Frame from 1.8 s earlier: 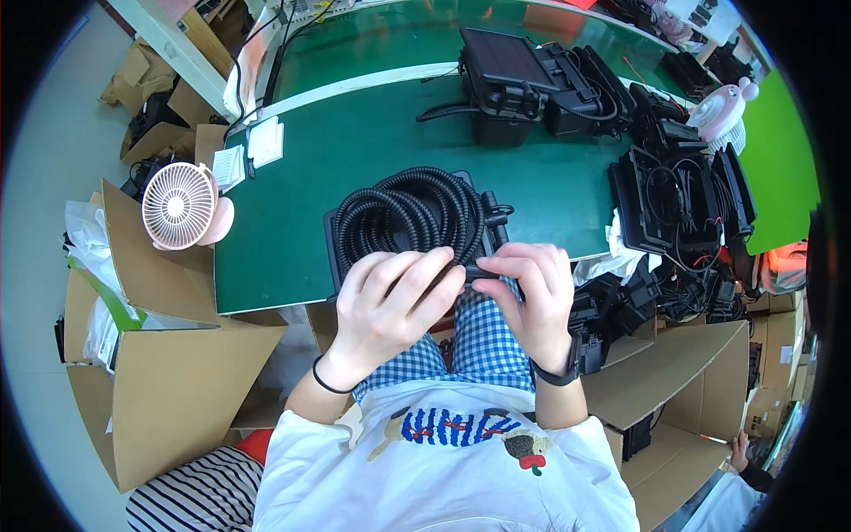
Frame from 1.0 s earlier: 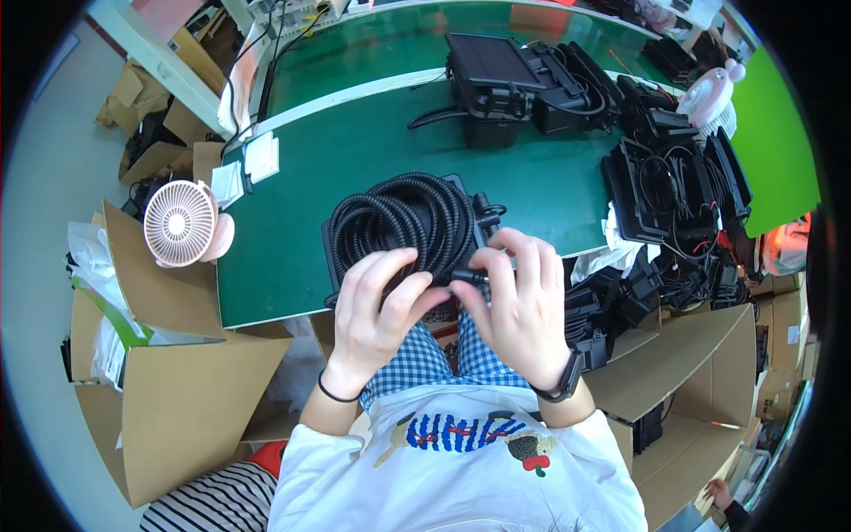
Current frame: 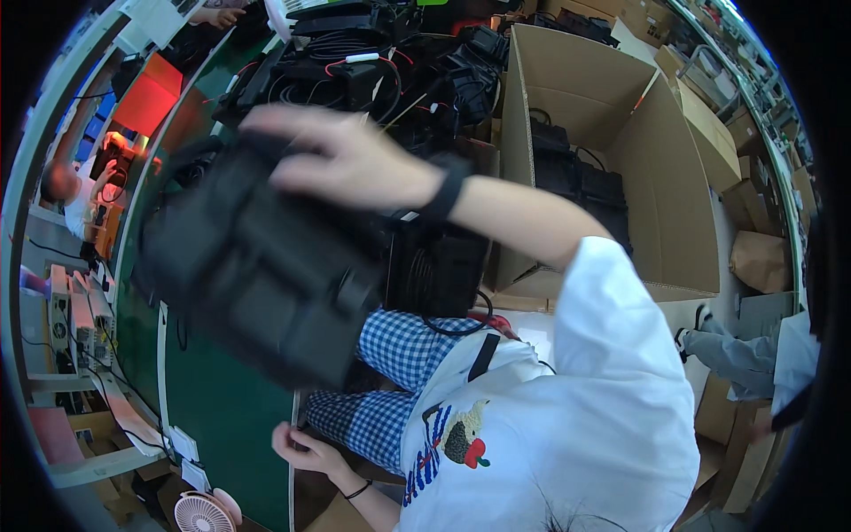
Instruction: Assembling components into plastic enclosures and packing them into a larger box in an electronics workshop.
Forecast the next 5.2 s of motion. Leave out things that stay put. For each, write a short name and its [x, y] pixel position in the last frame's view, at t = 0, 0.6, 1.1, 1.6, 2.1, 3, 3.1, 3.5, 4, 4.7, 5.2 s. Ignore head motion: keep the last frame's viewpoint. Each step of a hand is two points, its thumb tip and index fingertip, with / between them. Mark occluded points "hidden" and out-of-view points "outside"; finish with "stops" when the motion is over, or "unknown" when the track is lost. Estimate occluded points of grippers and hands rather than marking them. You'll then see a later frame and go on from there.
black plastic enclosure with solar lid: [259, 259] [610, 131] [601, 147] [592, 152] [595, 152] [604, 153] [605, 148] [597, 149] hidden hidden hidden
black plastic enclosure with solar lid: [174, 276] [174, 276] [174, 276] [174, 276] [174, 276] [174, 276] [174, 276] [174, 276] [174, 276] [174, 276] [198, 315]
coiled black corrugated cable: hidden hidden hidden [584, 133] [578, 158] [573, 144] [573, 144] hidden hidden hidden hidden
left hand: [291, 432]/[287, 426] [246, 430]/[257, 422] [239, 450]/[249, 446] [240, 454]/[251, 449] [242, 456]/[252, 452] [239, 455]/[247, 449] [240, 453]/[249, 448] [251, 450]/[258, 441] [270, 428]/[279, 412] [325, 428]/[322, 411] [298, 449]/[294, 445]
right hand: [292, 174]/[259, 122] [628, 151]/[638, 173] [605, 166]/[631, 185] [594, 129]/[612, 133] [594, 172]/[595, 170] [594, 165]/[594, 162] [594, 162]/[592, 157] [598, 172]/[590, 163] [590, 86]/[583, 81] [177, 290]/[155, 255] [221, 309]/[193, 292]

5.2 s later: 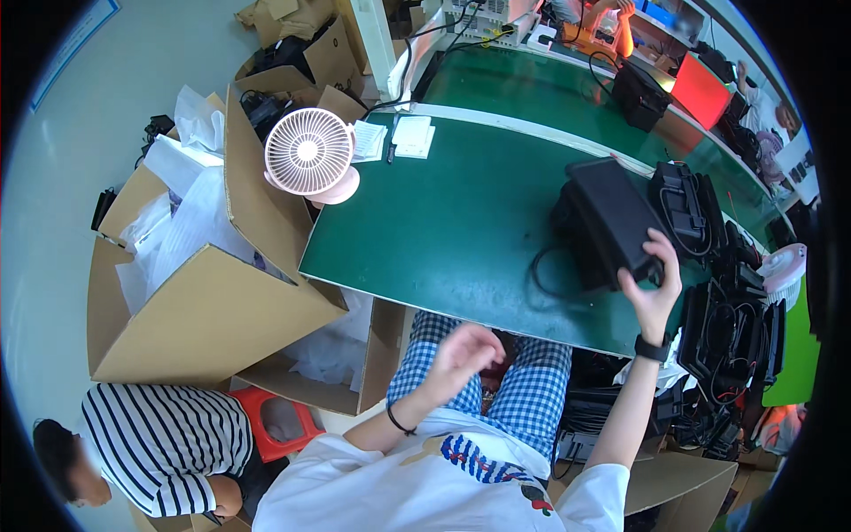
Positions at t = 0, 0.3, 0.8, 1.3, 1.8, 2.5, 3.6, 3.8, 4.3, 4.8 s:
black plastic enclosure with solar lid: [609, 223] [596, 256] [591, 252] [557, 261] [542, 278] [536, 275] [562, 261] [572, 260] [564, 262] [544, 275]
coiled black corrugated cable: hidden hidden hidden hidden [534, 292] [550, 296] [408, 262] stops
left hand: [486, 345]/[489, 339] [338, 176]/[346, 179] [368, 170]/[367, 165] [509, 293]/[529, 254] [520, 245]/[509, 192] [554, 314]/[584, 292] [482, 344]/[482, 321] [496, 329]/[497, 282] [552, 302]/[567, 262] [522, 330]/[523, 304]
right hand: [627, 269]/[649, 245] [614, 311]/[637, 283] [612, 311]/[633, 284] [589, 332]/[631, 260] [548, 340]/[606, 266] [550, 342]/[600, 269] [562, 326]/[627, 271] [572, 320]/[637, 273] [563, 327]/[629, 272] [595, 336]/[629, 279]

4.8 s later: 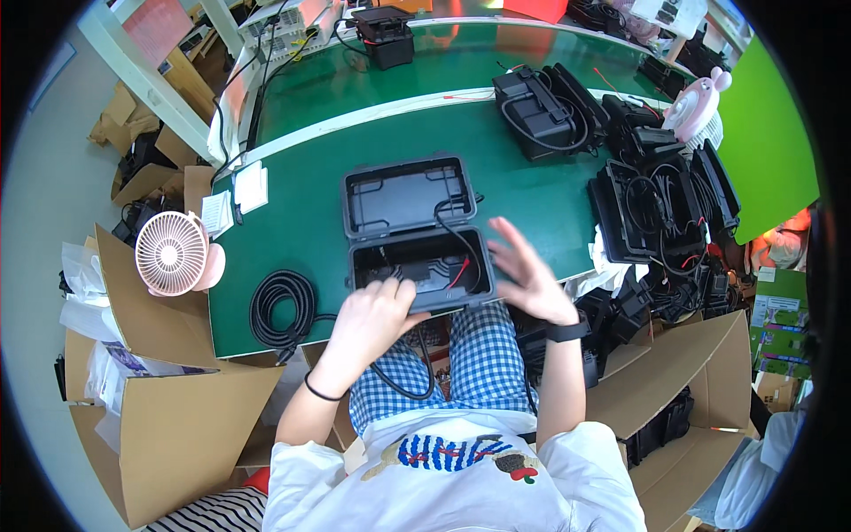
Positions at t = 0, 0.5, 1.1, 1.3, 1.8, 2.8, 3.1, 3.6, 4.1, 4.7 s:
black plastic enclosure with solar lid: [418, 253] [418, 268] [422, 250] [422, 249] [414, 243] [414, 244] [411, 240] stops
left hand: [418, 316]/[403, 294] [418, 340]/[395, 319] [403, 339]/[396, 310] [390, 334]/[388, 308] [385, 291]/[337, 268] [397, 300]/[368, 278] [394, 294]/[353, 271] [389, 291]/[380, 266] [383, 287]/[369, 257] [390, 287]/[368, 257]
right hand: [498, 284]/[507, 211] [467, 191]/[467, 171] [464, 223]/[472, 205] [463, 224]/[470, 208] [466, 235]/[469, 229] [467, 228]/[473, 223] [470, 228]/[474, 229] [475, 222]/[470, 227] [500, 238]/[491, 228] [460, 247]/[462, 224]

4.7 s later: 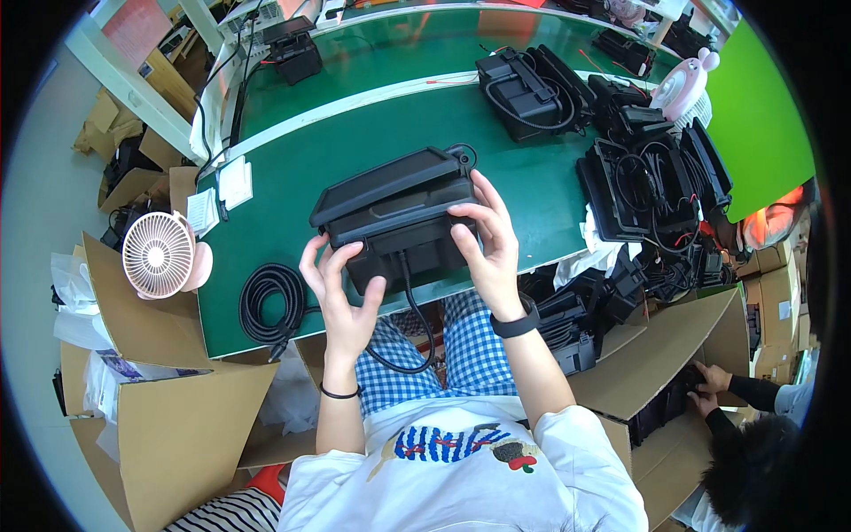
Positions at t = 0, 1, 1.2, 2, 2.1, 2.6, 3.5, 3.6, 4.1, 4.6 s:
black plastic enclosure with solar lid: [402, 222] [401, 219] [409, 214] [404, 240] [404, 240] [408, 253] [414, 257] stops
coiled black corrugated cable: [273, 303] [273, 303] [273, 303] [273, 303] [273, 303] [270, 319] [412, 240] stops
left hand: [380, 275]/[356, 245] [383, 253]/[305, 224] [417, 245]/[412, 200] [356, 335]/[325, 330] [275, 317]/[240, 310] [267, 342]/[264, 340] [443, 306]/[453, 279] stops
right hand: [449, 230]/[450, 207] [453, 225]/[463, 183] [452, 228]/[463, 185] [493, 215]/[483, 204] [491, 215]/[481, 205] [494, 221]/[483, 212] [517, 257]/[530, 233] [483, 305]/[502, 267] [453, 311]/[481, 302] [462, 302]/[480, 294]

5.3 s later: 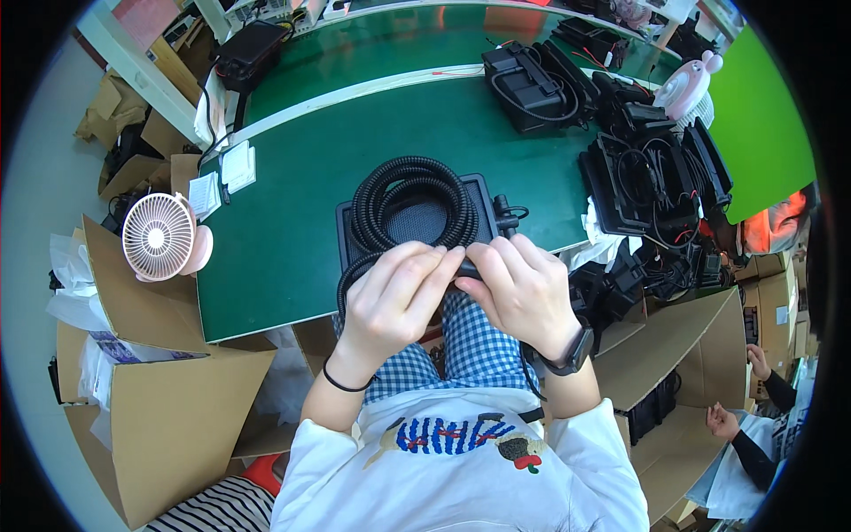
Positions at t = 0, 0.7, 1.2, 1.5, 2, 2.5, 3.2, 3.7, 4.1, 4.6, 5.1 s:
black plastic enclosure with solar lid: [419, 233] [419, 233] [423, 225] [495, 216] [520, 209] [476, 222] [499, 259] [498, 236] [497, 235] [532, 234] [645, 304]
black plastic enclosure with solar lid: [251, 55] [251, 55] [251, 55] [251, 55] [251, 55] [251, 55] [251, 55] [300, 32] [342, 21] [386, 110] [400, 181]
coiled black corrugated cable: [414, 213] [411, 212] [407, 211] hidden hidden hidden [538, 214] [534, 220] [535, 211] hidden hidden
left hand: [436, 272]/[452, 249] [444, 277]/[449, 251] [310, 314]/[293, 305] [399, 311]/[376, 275] [410, 299]/[401, 267] [375, 285]/[372, 265] [266, 119]/[250, 99] [266, 89]/[254, 77] [295, 54]/[285, 50] [305, 142]/[293, 126] [371, 238]/[381, 228]
right hand: [454, 274]/[477, 260] [464, 263]/[484, 252] [428, 253]/[373, 253] [560, 186]/[579, 157] [568, 206]/[562, 192] [536, 204]/[551, 189] [536, 227]/[561, 199] [536, 238]/[563, 210] [530, 231]/[560, 200] [542, 223]/[548, 205] [625, 308]/[627, 289]

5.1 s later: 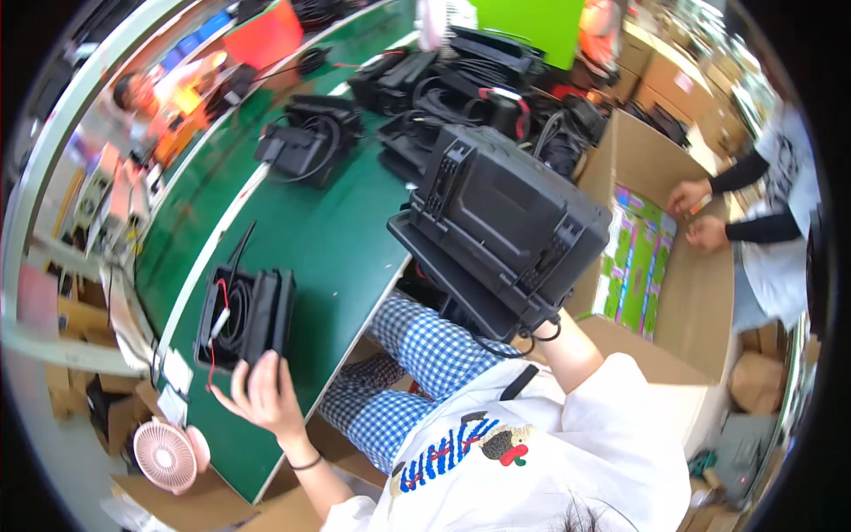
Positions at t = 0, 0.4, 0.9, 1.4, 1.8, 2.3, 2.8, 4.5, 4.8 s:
black plastic enclosure with solar lid: [503, 229] [661, 226] [642, 245] [604, 298] [604, 298] [604, 298] hidden hidden hidden
black plastic enclosure with solar lid: [246, 319] [255, 322] [255, 322] [255, 322] [255, 322] [255, 322] [255, 332] [280, 303] [291, 315]
coiled black corrugated cable: hidden hidden [648, 283] [651, 315] [588, 306] hidden hidden hidden hidden
coiled black corrugated cable: [233, 317] [244, 311] [244, 311] [244, 311] [244, 311] [244, 311] [236, 323] [213, 391] [246, 412]
left hand: [274, 361]/[270, 353] [334, 351]/[337, 345] [339, 335]/[343, 293] [333, 342]/[337, 296] [335, 342]/[339, 296] [345, 342]/[346, 296] [373, 334]/[364, 312] [229, 408]/[205, 408] [215, 427]/[218, 421]
right hand: [510, 237]/[500, 221] [652, 250]/[645, 235] [655, 267]/[662, 271] [638, 327]/[643, 324] [588, 295]/[589, 298] [589, 282]/[594, 267] [616, 272]/[633, 275] [317, 248]/[310, 191] [315, 241]/[304, 196]

